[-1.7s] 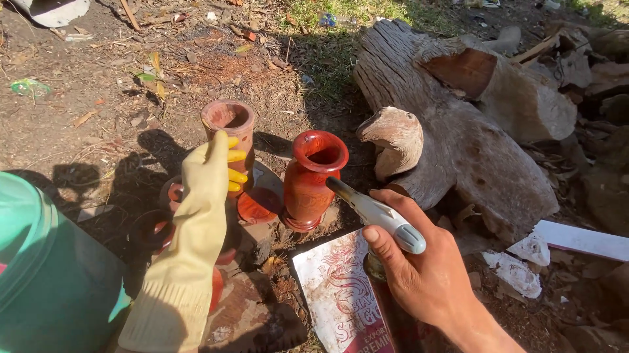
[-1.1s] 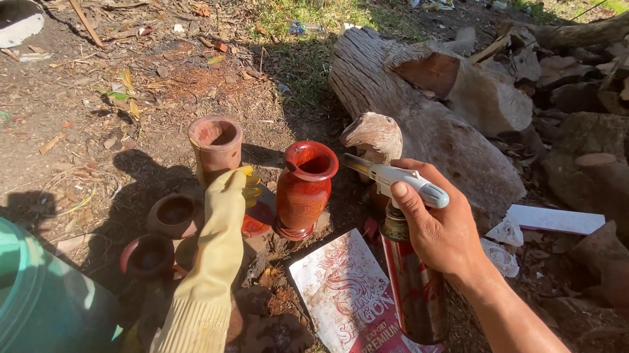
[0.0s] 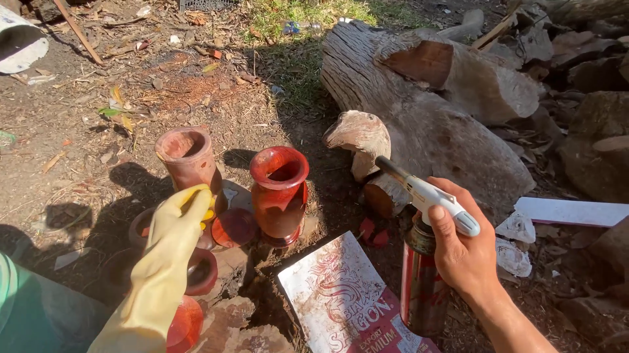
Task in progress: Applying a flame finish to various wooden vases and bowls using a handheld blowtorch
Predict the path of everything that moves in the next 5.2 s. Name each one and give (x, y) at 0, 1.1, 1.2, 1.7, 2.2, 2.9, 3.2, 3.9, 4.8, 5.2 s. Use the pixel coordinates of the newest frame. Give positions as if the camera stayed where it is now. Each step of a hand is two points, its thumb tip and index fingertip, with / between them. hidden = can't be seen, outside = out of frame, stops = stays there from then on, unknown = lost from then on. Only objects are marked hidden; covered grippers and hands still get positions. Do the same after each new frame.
blowtorch with gas canister: (423, 238) (353, 299) (358, 295) (362, 300) (355, 302) (355, 295) (364, 288) (362, 285) (348, 297) (347, 312)
glossy red wooden vase with flared rim: (279, 198) (291, 196) (287, 195) (290, 194) (291, 193) (290, 192) (291, 193) (287, 193) (288, 194) (293, 194)
left hand: (206, 194)/(207, 187) (277, 167)/(260, 165) (265, 174)/(263, 161) (273, 172)/(263, 146) (273, 173)/(263, 146) (272, 173)/(262, 146) (273, 173)/(263, 146) (273, 171)/(276, 150) (273, 173)/(271, 146) (286, 154)/(274, 156)
right hand: (434, 210)/(429, 184) (347, 289)/(342, 267) (358, 286)/(352, 261) (364, 307)/(362, 270) (353, 306)/(352, 272) (354, 298)/(354, 263) (366, 290)/(365, 254) (364, 282)/(359, 251) (342, 292)/(341, 267) (338, 307)/(335, 283)

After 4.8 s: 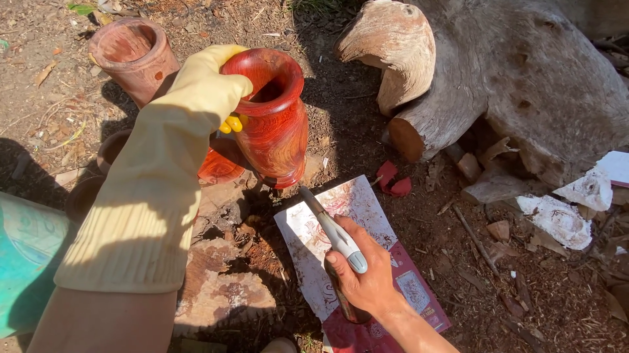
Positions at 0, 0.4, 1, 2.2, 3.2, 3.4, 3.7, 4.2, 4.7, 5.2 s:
blowtorch with gas canister: (339, 261) (337, 274) (341, 251) (326, 271) (384, 279) (379, 282) (368, 278) (420, 255) (374, 255) (374, 252)
glossy red wooden vase with flared rim: (271, 125) (272, 125) (252, 110) (230, 131) (274, 134) stops
left hand: (245, 92)/(249, 51) (259, 60)/(244, 64) (226, 43)/(207, 25) (199, 78)/(179, 112) (246, 103)/(241, 53) (246, 78)/(230, 70) (263, 71)/(247, 73) (215, 156)/(218, 125) (233, 168)/(231, 131) (230, 163)/(221, 110)
right hand: (331, 255)/(337, 222) (326, 270)/(330, 238) (339, 240)/(347, 214) (318, 273)/(318, 234) (392, 277)/(390, 237) (385, 284)/(378, 240) (375, 286)/(363, 233) (438, 237)/(432, 181) (334, 205)/(355, 156) (337, 194)/(358, 150)

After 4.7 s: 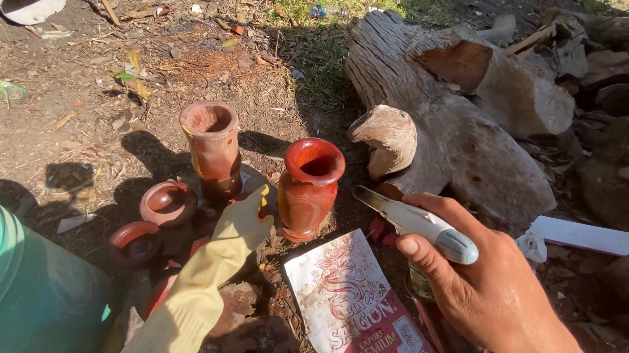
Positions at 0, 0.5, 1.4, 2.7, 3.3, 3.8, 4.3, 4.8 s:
blowtorch with gas canister: (423, 270) (426, 266) (421, 285) (392, 282) (399, 329) (355, 309) (379, 329) (349, 339)
small round wooden bowl: (218, 252) (218, 252) (218, 252) (218, 252) (218, 252) (200, 257) (224, 313) (223, 316)
left hand: (267, 217)/(264, 186) (271, 212)/(262, 170) (319, 205)/(261, 177) (243, 218)/(205, 173) (148, 253)/(134, 233) (207, 280)/(201, 261) (197, 338)/(226, 311) (111, 293)/(107, 274)
right hand: (402, 237)/(400, 209) (406, 229)/(404, 205) (423, 291)/(413, 237) (395, 263)/(388, 238) (415, 325)/(400, 287) (355, 283)/(345, 269) (379, 311)/(361, 292) (335, 324)/(318, 307)

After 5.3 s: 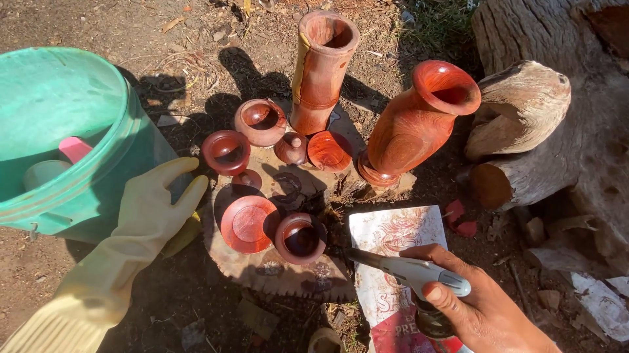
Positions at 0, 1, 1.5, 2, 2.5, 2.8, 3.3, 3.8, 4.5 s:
blowtorch with gas canister: (430, 304) (383, 283) (396, 313) (423, 308) (393, 300) (389, 294) (446, 291) (375, 295) (400, 299)
left hand: (202, 181)/(198, 165) (195, 184)/(190, 166) (198, 183)/(192, 165) (211, 181)/(207, 161) (209, 178)/(213, 168) (243, 203)/(257, 190) (274, 238)/(262, 231) (236, 203)/(217, 206) (270, 247)/(274, 262)
right hand: (427, 285)/(398, 262) (369, 261)/(353, 238) (378, 299)/(355, 270) (411, 294)/(386, 266) (364, 277)/(358, 256) (353, 262)/(349, 245) (442, 265)/(414, 247) (347, 283)/(343, 253) (384, 284)/(366, 254)

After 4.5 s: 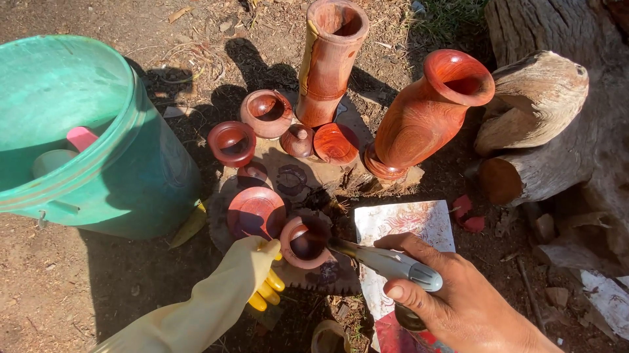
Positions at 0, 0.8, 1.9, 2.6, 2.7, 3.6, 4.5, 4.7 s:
blowtorch with gas canister: (409, 298) (387, 294) (504, 273) (468, 307) (467, 308) (471, 331) (426, 307) (442, 317)
small round wooden bowl: (307, 241) (306, 245) (311, 238) (318, 246) (319, 253) (290, 252) (305, 257) (305, 257)
left hand: (276, 242)/(279, 258) (269, 203)/(273, 210) (292, 273)/(300, 238) (294, 257)/(299, 249) (295, 270)/(297, 254) (254, 256)/(262, 245) (219, 181)/(222, 195) (216, 183)/(220, 194)
right hand: (392, 283)/(373, 251) (369, 279)/(358, 250) (514, 232)/(480, 217) (471, 286)/(425, 259) (464, 286)/(424, 259) (487, 305)/(433, 275) (412, 291)/(387, 261) (430, 300)/(399, 268)

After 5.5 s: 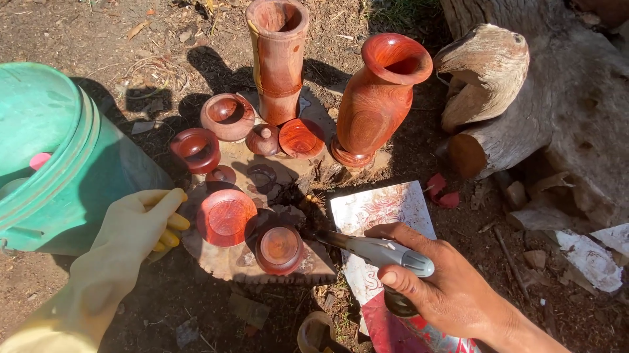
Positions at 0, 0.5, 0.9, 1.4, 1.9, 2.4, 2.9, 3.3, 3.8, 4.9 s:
blowtorch with gas canister: (401, 288) (413, 328) (430, 309) (422, 314) (420, 323) (428, 317) (426, 317) (423, 315) (430, 316) (424, 322)
left hand: (179, 191)/(185, 197) (214, 240)/(240, 196) (239, 245)/(297, 222) (232, 282)/(258, 206) (257, 264)/(304, 219) (242, 284)/(271, 209) (260, 267)/(306, 222) (257, 282)/(270, 204) (264, 275)/(299, 222) (268, 277)/(297, 216)
right hand: (387, 272)/(365, 241) (416, 323)/(388, 283) (442, 299)/(407, 267) (433, 301)/(396, 270) (425, 307)/(387, 279) (438, 306)/(398, 274) (434, 304)/(394, 277) (432, 301)/(394, 273) (438, 302)/(399, 276) (432, 309)/(393, 278)

